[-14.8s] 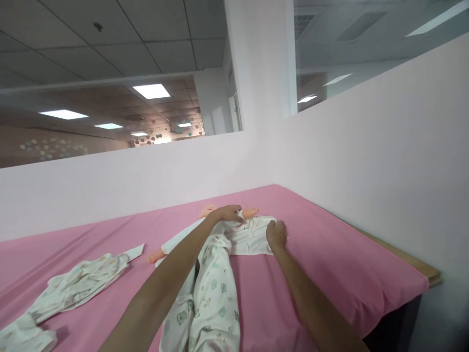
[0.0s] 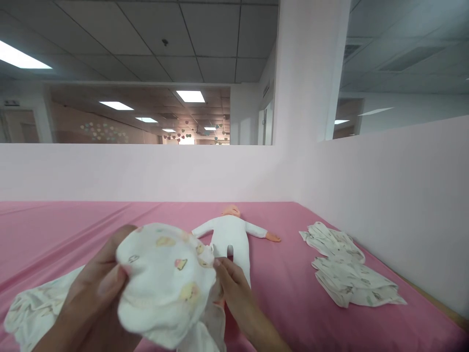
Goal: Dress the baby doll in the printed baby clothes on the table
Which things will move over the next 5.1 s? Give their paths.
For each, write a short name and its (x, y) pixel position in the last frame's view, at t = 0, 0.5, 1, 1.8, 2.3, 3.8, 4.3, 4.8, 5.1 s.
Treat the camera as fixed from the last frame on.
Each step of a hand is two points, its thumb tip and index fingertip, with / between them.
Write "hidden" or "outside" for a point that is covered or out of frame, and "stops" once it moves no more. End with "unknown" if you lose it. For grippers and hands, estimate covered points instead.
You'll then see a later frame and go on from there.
yellow-print baby top: (169, 284) (188, 278) (205, 273) (199, 277) (184, 301) (203, 298) (206, 328) (210, 325) (210, 326)

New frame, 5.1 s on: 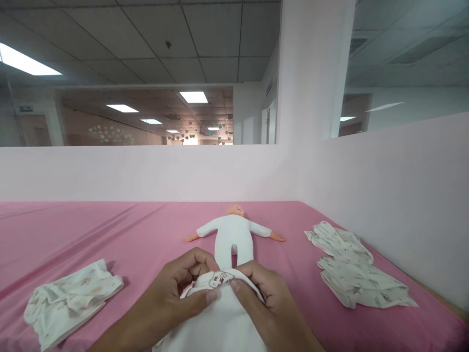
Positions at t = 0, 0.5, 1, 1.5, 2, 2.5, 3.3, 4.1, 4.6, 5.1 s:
yellow-print baby top: (215, 321) (214, 322) (215, 323) (212, 322) (208, 325) (209, 323) (211, 340) outside (211, 349) (202, 336)
left hand: (220, 282)/(213, 280) (216, 277)/(219, 284) (215, 273)/(211, 286) (215, 271)/(207, 281) (219, 278)/(219, 290) (211, 283)/(199, 294) (219, 306)/(213, 315) (209, 314)/(206, 324) (203, 296)/(202, 319) unknown
right hand: (233, 275)/(229, 292) (229, 277)/(229, 293) (227, 280)/(226, 296) (228, 279)/(227, 295) (226, 281)/(225, 296) (229, 282)/(234, 301) (220, 301)/(231, 322) (230, 312)/(238, 326) (232, 303)/(233, 322) (259, 291)/(263, 303)

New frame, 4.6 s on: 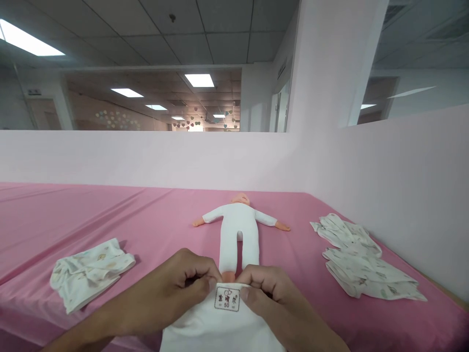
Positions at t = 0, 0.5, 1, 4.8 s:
baby doll with white body: (240, 227) (240, 227) (240, 227) (250, 238)
yellow-print baby top: (220, 328) (210, 315) (177, 300) (215, 244)
right hand: (241, 287)/(241, 305) (267, 278)/(270, 289) (254, 255)/(275, 274) (261, 220)/(253, 227)

